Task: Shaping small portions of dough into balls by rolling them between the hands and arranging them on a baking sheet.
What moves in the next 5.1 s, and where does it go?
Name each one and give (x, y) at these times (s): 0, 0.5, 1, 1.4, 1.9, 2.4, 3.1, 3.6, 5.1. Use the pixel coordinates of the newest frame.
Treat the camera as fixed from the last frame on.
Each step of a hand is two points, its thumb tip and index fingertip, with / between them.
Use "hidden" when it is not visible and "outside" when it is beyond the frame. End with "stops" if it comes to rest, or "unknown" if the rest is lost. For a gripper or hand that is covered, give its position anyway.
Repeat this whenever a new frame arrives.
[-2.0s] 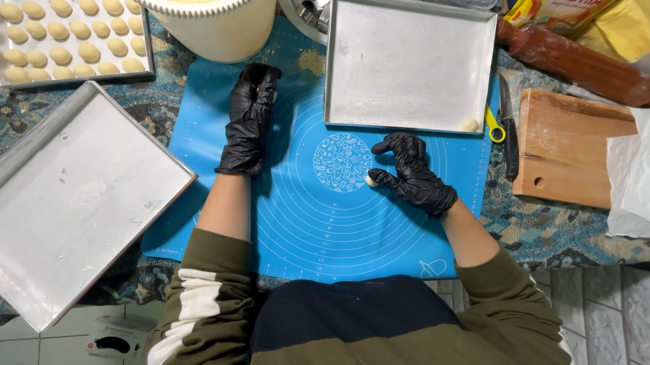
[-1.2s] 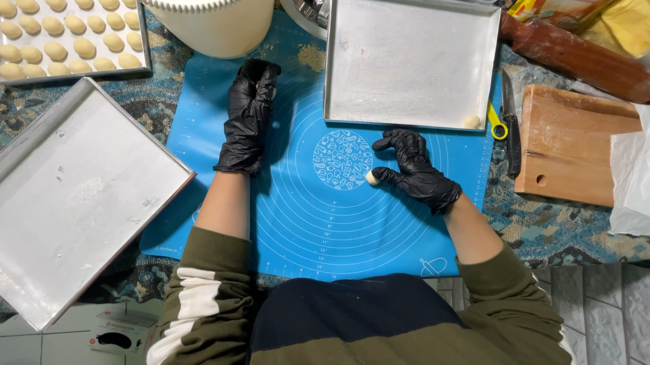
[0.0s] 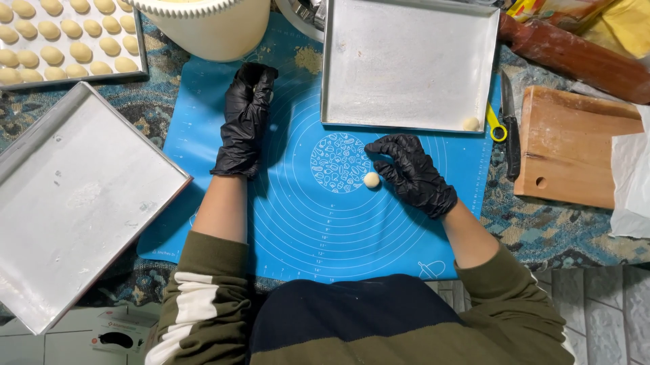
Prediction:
small dough ball: (372, 179) (370, 181) (370, 183) (383, 177) (460, 119) (453, 123) stops
left hand: (268, 72)/(276, 70) (269, 72)/(275, 73) (271, 64)/(276, 63) (274, 67)/(279, 65) (276, 71)/(281, 68) (275, 71)/(280, 68) (275, 74)/(280, 70) (292, 82)/(273, 51) (348, 144)/(351, 131)
right hand: (380, 164)/(368, 147) (373, 172)/(365, 147) (364, 189)/(357, 171) (374, 181)/(373, 166) (458, 120)/(454, 109) (453, 125)/(451, 113) (465, 115)/(454, 108) (412, 116)/(412, 107) (351, 136)/(347, 132)

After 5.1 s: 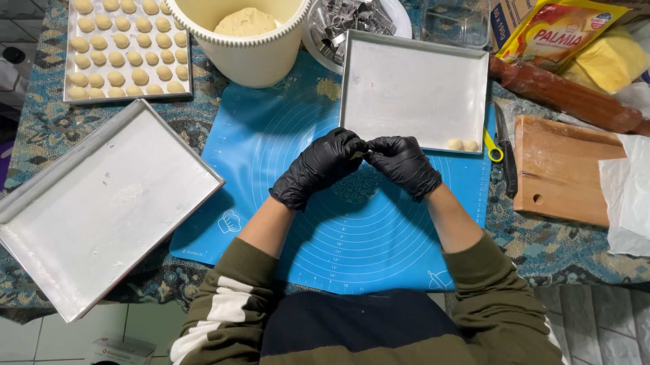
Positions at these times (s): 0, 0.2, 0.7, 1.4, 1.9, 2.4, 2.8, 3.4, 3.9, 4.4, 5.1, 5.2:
small dough ball: hidden (365, 174) (376, 164) (376, 164) (380, 166) (383, 156) (383, 156) (388, 157) (381, 149) stops
left hand: (360, 159)/(364, 147) (345, 148)/(347, 141) (313, 118)/(312, 110) (359, 154)/(358, 135) (381, 167)/(383, 155) (382, 161)/(383, 158) (381, 153)/(381, 147) (388, 163)/(385, 149) (383, 156)/(379, 147) (381, 158)/(383, 152) (388, 149)/(387, 130) (386, 158)/(390, 141)
right hand: (364, 150)/(361, 146) (357, 176)/(357, 169) (369, 171)/(364, 151) (374, 166)/(371, 146) (380, 161)/(379, 154) (381, 151)/(383, 143) (375, 160)/(379, 148) (387, 153)/(386, 152) (389, 149)/(396, 140) (381, 154)/(388, 144) (383, 153)/(385, 149) (388, 152)/(388, 147)

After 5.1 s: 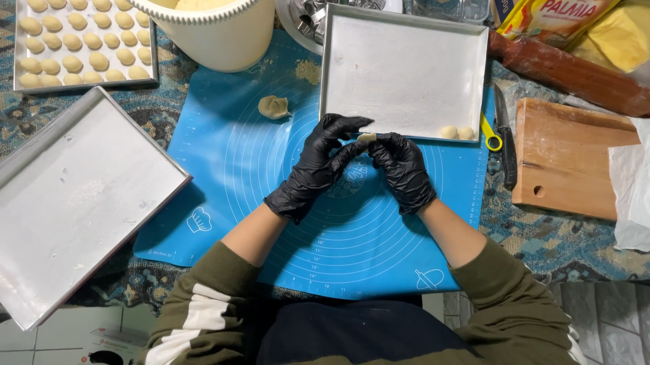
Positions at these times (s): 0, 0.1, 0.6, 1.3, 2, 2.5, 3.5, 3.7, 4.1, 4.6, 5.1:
small dough ball: (367, 138) (368, 140) (372, 153) (371, 153) (369, 153) (366, 144) (364, 144) (365, 145) (363, 140) (351, 135) (350, 137)
left hand: (368, 141)/(367, 118) (367, 150)/(371, 131) (371, 154)/(374, 136) (374, 151)/(369, 129) (372, 157)/(373, 139) (370, 151)/(365, 133) (368, 147)/(362, 132) (367, 141)/(367, 130) (368, 142)/(366, 129) (364, 131)/(363, 123) (361, 135)/(361, 133)
right hand: (365, 144)/(368, 139) (370, 143)/(371, 137) (367, 152)/(363, 147) (376, 141)/(377, 136) (365, 154)/(360, 147) (379, 145)/(380, 148) (371, 145)/(369, 133) (367, 147)/(368, 136) (373, 139)/(376, 127) (370, 139)/(373, 130) (364, 141)/(367, 131)

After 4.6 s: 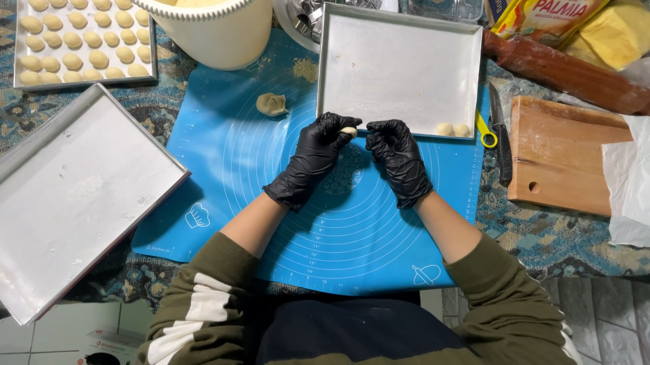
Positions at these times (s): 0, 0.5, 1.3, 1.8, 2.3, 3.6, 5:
small dough ball: (348, 132) (347, 134) (361, 145) (362, 167) (361, 174) (357, 178) hidden
left hand: (360, 128)/(360, 120) (358, 132)/(358, 130) (360, 138)/(347, 133) (306, 99)/(304, 94) (283, 91)/(276, 89) (248, 80)/(267, 108) (250, 100)/(262, 92)
right hand: (366, 136)/(369, 127) (361, 138)/(364, 129) (349, 147)/(350, 131) (358, 173)/(357, 158) (356, 182)/(354, 165) (353, 178)/(349, 172) (363, 172)/(365, 183)

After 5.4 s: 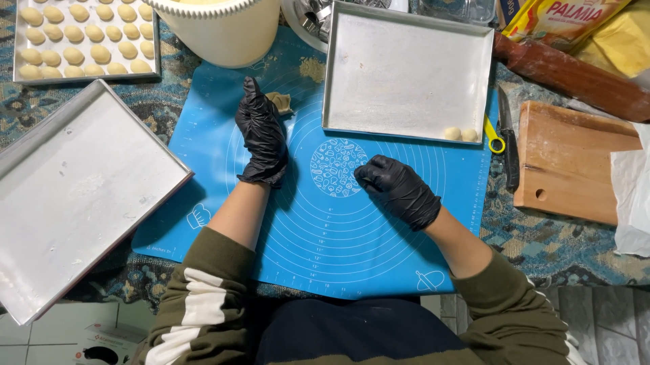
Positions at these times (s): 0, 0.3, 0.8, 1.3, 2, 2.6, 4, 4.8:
left hand: (253, 98)/(265, 89) (254, 98)/(265, 90) (255, 99)/(266, 91) (255, 100)/(267, 93) (255, 100)/(265, 92) (256, 107)/(237, 89) stops
right hand: (361, 182)/(356, 174) (366, 184)/(362, 172) (362, 187)/(359, 178) (360, 188)/(354, 172) (365, 183)/(360, 168) (369, 172)/(369, 136) (309, 199)/(298, 143) (344, 195)/(340, 141)

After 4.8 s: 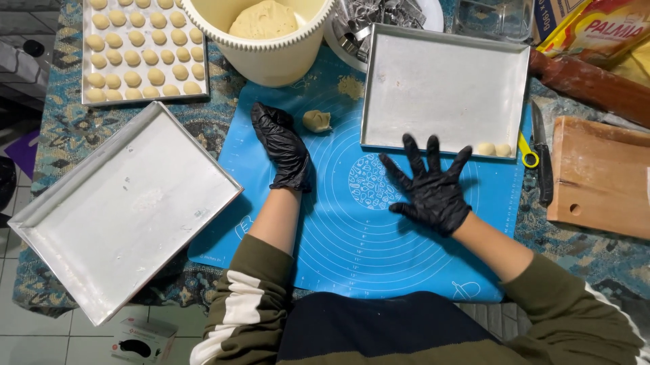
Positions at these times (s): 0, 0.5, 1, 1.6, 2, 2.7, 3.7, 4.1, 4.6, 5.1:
small dough ball: hidden hidden hidden hidden hidden hidden hidden hidden (426, 203) (409, 207)
left hand: (288, 120)/(274, 108) (288, 121)/(274, 110) (282, 119)/(269, 110) (280, 120)/(266, 113) (274, 117)/(262, 111) (278, 122)/(269, 114) (277, 118)/(271, 112) (273, 116)/(269, 111) stops
right hand: (384, 209)/(380, 158) (377, 231)/(365, 182) (361, 244)/(346, 193) (373, 247)/(358, 195) (363, 218)/(350, 171) (371, 218)/(363, 172) (378, 260)/(361, 208) (349, 231)/(334, 180) (427, 211)/(418, 182) (400, 218)/(407, 201)

